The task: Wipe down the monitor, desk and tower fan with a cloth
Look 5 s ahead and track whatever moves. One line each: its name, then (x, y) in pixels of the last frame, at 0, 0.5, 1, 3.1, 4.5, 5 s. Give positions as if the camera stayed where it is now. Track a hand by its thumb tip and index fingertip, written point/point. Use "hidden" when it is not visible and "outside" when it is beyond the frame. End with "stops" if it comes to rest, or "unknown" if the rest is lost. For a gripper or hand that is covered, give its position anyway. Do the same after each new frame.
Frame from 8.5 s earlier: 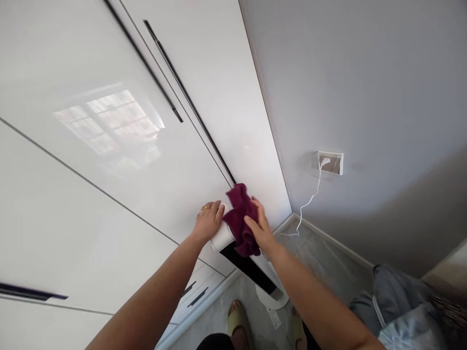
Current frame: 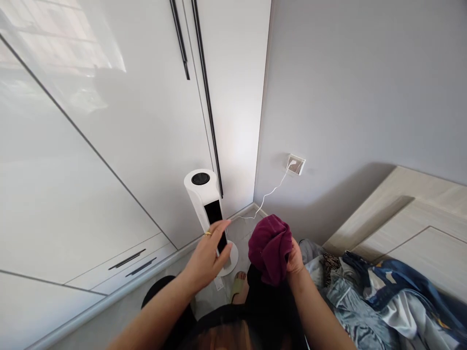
purple cleaning cloth: (246, 261) (242, 275) (236, 306) (158, 299) (208, 278) (180, 260)
left hand: (229, 241)/(231, 221) (235, 261)/(237, 260) (235, 288)/(242, 284) (167, 307)/(174, 283) (210, 276)/(214, 264) (176, 258)/(177, 243)

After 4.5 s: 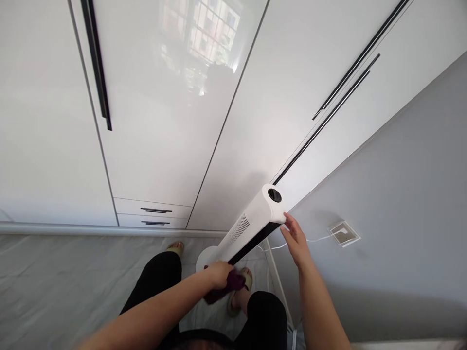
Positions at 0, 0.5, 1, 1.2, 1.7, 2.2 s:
purple cleaning cloth: (226, 284) (221, 249) (242, 215) (248, 219) (232, 248) (240, 249)
left hand: (229, 284)/(236, 274) (220, 246)/(223, 232) (268, 217)/(262, 200) (266, 230)/(260, 214) (247, 253)/(234, 237) (245, 252)/(239, 232)
right hand: (281, 226)/(283, 213) (264, 192)/(265, 185) unknown

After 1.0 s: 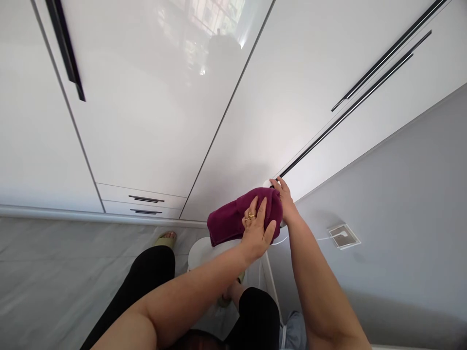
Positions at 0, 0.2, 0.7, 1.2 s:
purple cleaning cloth: (242, 216) (247, 219) (228, 245) (236, 248)
left hand: (272, 220)/(265, 199) (267, 233)/(262, 214) (243, 251)/(230, 233) (242, 252)/(236, 230)

